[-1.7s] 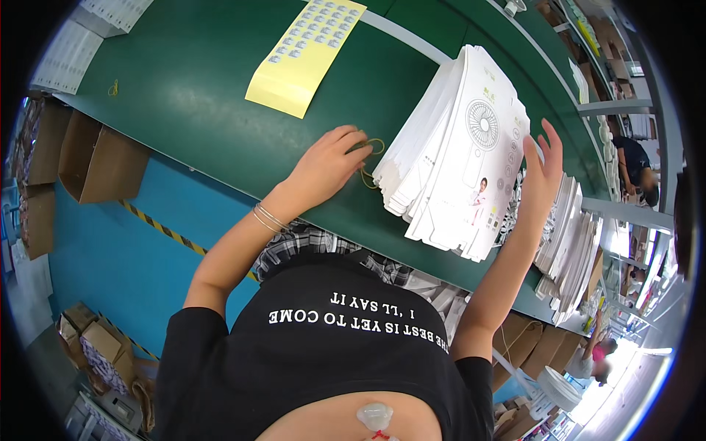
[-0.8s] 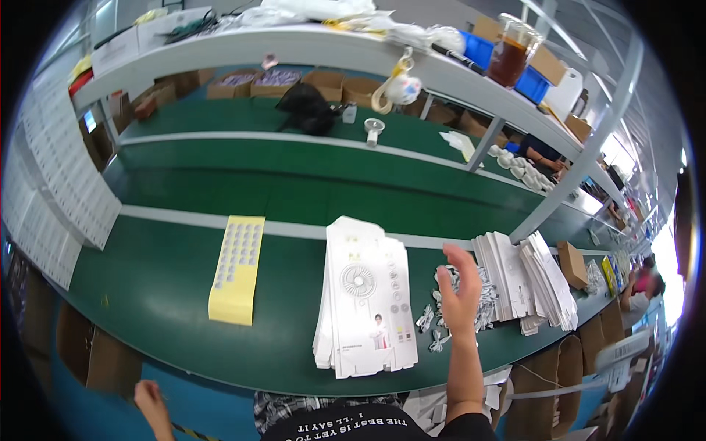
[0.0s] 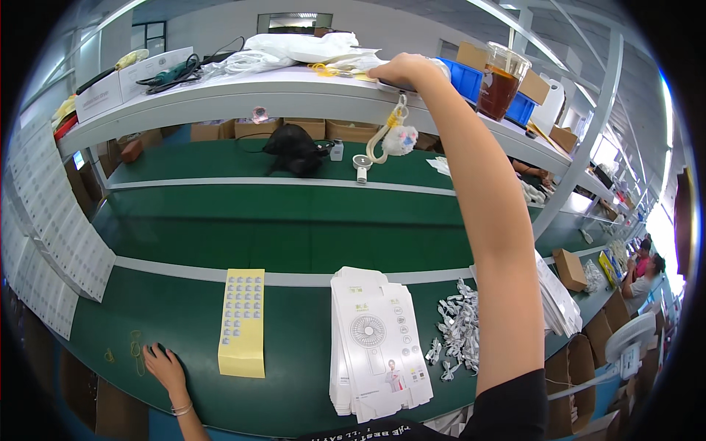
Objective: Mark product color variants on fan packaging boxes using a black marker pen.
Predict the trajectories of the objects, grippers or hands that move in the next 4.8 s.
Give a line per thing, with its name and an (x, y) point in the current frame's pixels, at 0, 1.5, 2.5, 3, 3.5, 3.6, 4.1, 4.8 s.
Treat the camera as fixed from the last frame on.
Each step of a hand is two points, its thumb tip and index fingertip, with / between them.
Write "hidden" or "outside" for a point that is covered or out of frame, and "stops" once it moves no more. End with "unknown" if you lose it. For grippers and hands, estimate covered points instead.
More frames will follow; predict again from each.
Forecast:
black marker pen: (447, 95) (447, 95) (447, 95) (447, 95) (447, 95) (447, 95) (490, 96) (435, 366)
black marker cap: hidden hidden hidden hidden (435, 88) (435, 88) (430, 190) (388, 390)
stack of flat white fan boxes: (378, 345) (378, 345) (357, 338) (342, 335) (350, 336) stops
left hand: (164, 352)/(152, 345) (164, 363)/(150, 352) (280, 337)/(291, 320) (304, 324)/(320, 315) (293, 324)/(284, 303) (286, 327)/(277, 304) (270, 369)/(263, 343) (394, 408)/(378, 401)
right hand: (375, 77)/(391, 73) (458, 299)/(463, 274) (410, 319)/(384, 313) (354, 342)/(367, 314) (470, 239)/(476, 221) (492, 196)/(495, 179) (487, 106)/(490, 99) (404, 376)/(405, 382)

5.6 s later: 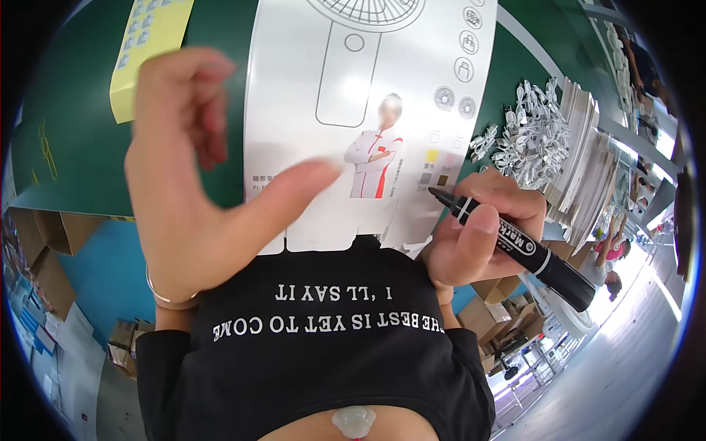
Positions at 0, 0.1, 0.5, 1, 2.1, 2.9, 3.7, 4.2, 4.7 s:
black marker pen: (516, 245) (516, 237) (498, 229) (491, 218) (495, 235) (496, 235) (484, 210) (532, 316) (504, 197)
few flat white fan boxes: (364, 105) (354, 110) (341, 116) (336, 122) (307, 128) (307, 133) (365, 74) (508, 98) (117, 66)
left hand: (257, 145)/(220, 68) (288, 129)/(244, 48) (291, 122)/(230, 44) (279, 131)/(223, 48) (206, 141)/(159, 71) (207, 135)/(163, 69) (263, 150)/(223, 53) (366, 197)/outside (92, 90)/(82, 78)
right hand: (480, 213)/(494, 192) (476, 209)/(491, 189) (428, 207)/(467, 183) (444, 209)/(476, 183) (452, 199)/(471, 200) (458, 204)/(473, 201) (444, 156)/(482, 139) (507, 288)/(553, 253) (497, 134)/(517, 117)

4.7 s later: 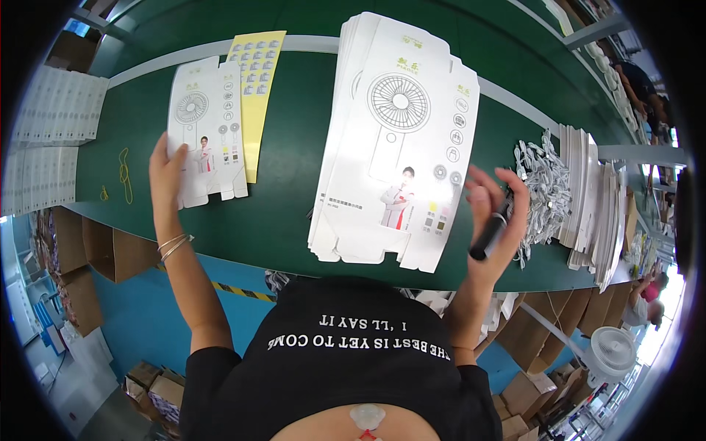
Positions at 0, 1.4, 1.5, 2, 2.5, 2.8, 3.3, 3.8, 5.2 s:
black marker pen: (493, 229) (517, 195) (524, 202) (568, 214) (501, 185) (456, 175) (474, 175) (526, 204) (489, 216)
black marker cap: hidden (312, 211) (312, 211) (312, 211) (312, 211) (312, 211) (312, 211) hidden (152, 162)
stack of flat white fan boxes: (399, 143) (428, 144) (461, 149) (511, 162) (440, 144) (394, 141) (387, 151) stops
second stack of flat white fan boxes: hidden (362, 147) (374, 135) (384, 138) (342, 135) (303, 133) (288, 120) (292, 126) (292, 126)
left hand: (182, 144)/(171, 131) (357, 129)/(357, 120) (363, 136)/(357, 122) (364, 135)/(354, 110) (319, 123)/(317, 98) (279, 110)/(278, 96) (255, 86)/(239, 61) (206, 230)/(175, 215) (159, 160)/(152, 148)
right hand: (481, 185)/(498, 169) (489, 183)/(476, 168) (500, 188)/(483, 174) (542, 201)/(536, 187) (466, 174)/(486, 147) (422, 161)/(456, 135) (464, 148)/(481, 129) (525, 177)/(509, 152) (476, 195)/(467, 188)

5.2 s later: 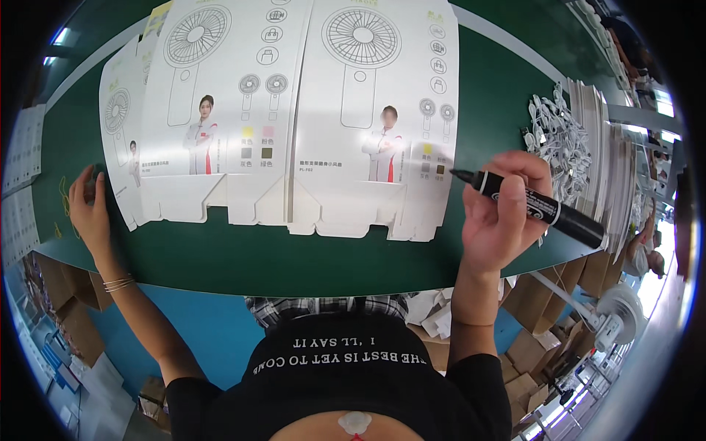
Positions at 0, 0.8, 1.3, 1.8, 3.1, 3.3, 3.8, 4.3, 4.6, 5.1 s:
black marker pen: (529, 205) (513, 194) (501, 203) (498, 199) (509, 194) (526, 195) (492, 162) (520, 187) (558, 231) (527, 203)
few flat white fan boxes: hidden hidden (369, 124) (369, 124) (365, 108) (374, 106) (401, 73) (453, 82) (485, 50) (93, 133)
left hand: (98, 179)/(89, 167) (318, 265)/(312, 225) (399, 235)/(393, 197) (402, 232)/(395, 193) (390, 183)/(398, 122) (393, 191)/(397, 130) (410, 213)/(417, 167) (427, 235)/(435, 162) (427, 183)/(382, 87) (77, 177)/(62, 136)
right hand: (512, 176)/(494, 162) (485, 171)/(486, 152) (450, 179)/(464, 171) (447, 174)/(463, 167) (504, 170)/(491, 152) (510, 142)/(516, 123) (462, 135)/(479, 121) (512, 150)/(526, 149) (534, 188)/(565, 184) (505, 166)/(531, 149)

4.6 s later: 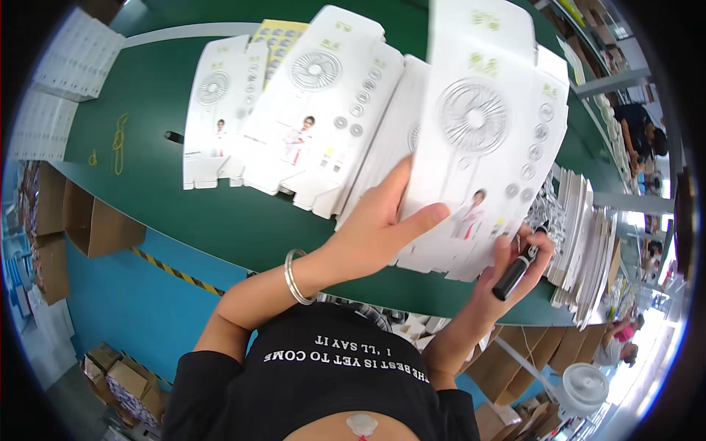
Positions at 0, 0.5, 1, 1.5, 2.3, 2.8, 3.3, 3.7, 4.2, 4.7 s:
black marker pen: (518, 268) (499, 250) (464, 218) (446, 212) (488, 233) (516, 336) (439, 240) (420, 216) (417, 168) (420, 157)
stack of flat white fan boxes: (388, 143) (388, 143) (388, 143) (432, 166) (391, 161) (391, 161) (391, 161) (399, 159) (354, 129) (345, 140)
second stack of flat white fan boxes: (318, 112) (318, 112) (323, 109) (345, 113) (375, 49) (510, 157) (454, 115) stops
few flat white fan boxes: (485, 143) (189, 93) (231, 96) stops
left hand: (435, 212)/(422, 153) (161, 120)/(156, 78) (296, 83)/(294, 84) (330, 87)/(329, 95) outside (522, 134)/(502, 130) (402, 96)/(376, 70) (378, 151)/(369, 111) (324, 106)/(326, 85) (298, 99)/(306, 80)
right hand: (503, 236)/(528, 237) (487, 221)/(508, 213) (448, 204)/(481, 188) (428, 203)/(456, 184) (477, 213)/(517, 207) (523, 310)/(538, 310) (422, 220)/(454, 203) (399, 205)/(432, 187) (404, 150)/(428, 124) (381, 150)/(390, 151)

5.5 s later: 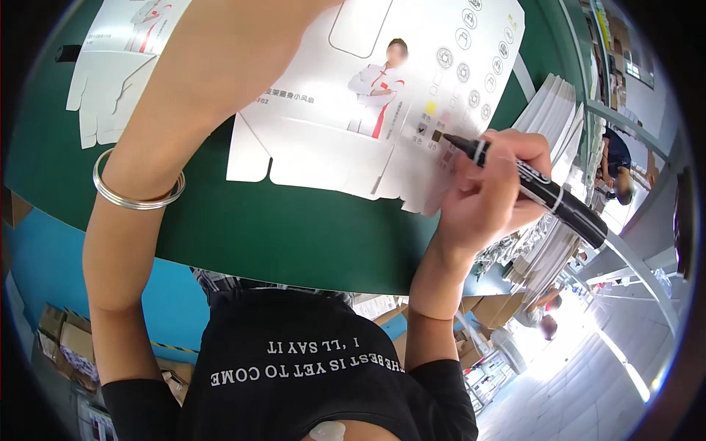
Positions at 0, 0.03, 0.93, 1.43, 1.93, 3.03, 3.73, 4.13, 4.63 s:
black marker pen: (529, 185) (534, 189) (546, 211) (520, 202) (531, 217) (525, 206) (524, 203) (528, 212) (525, 210)
stack of flat white fan boxes: (375, 88) (377, 89) (361, 97) (385, 101) (370, 82) (352, 97) (369, 101) (358, 100) hidden
right hand: (486, 142)/(490, 149) (493, 145)/(495, 152) (523, 155)/(522, 150) (511, 141)/(534, 147) (524, 155)/(537, 127) (496, 140)/(507, 135) (503, 136)/(521, 134) (519, 150)/(531, 115) (492, 163)/(491, 164)

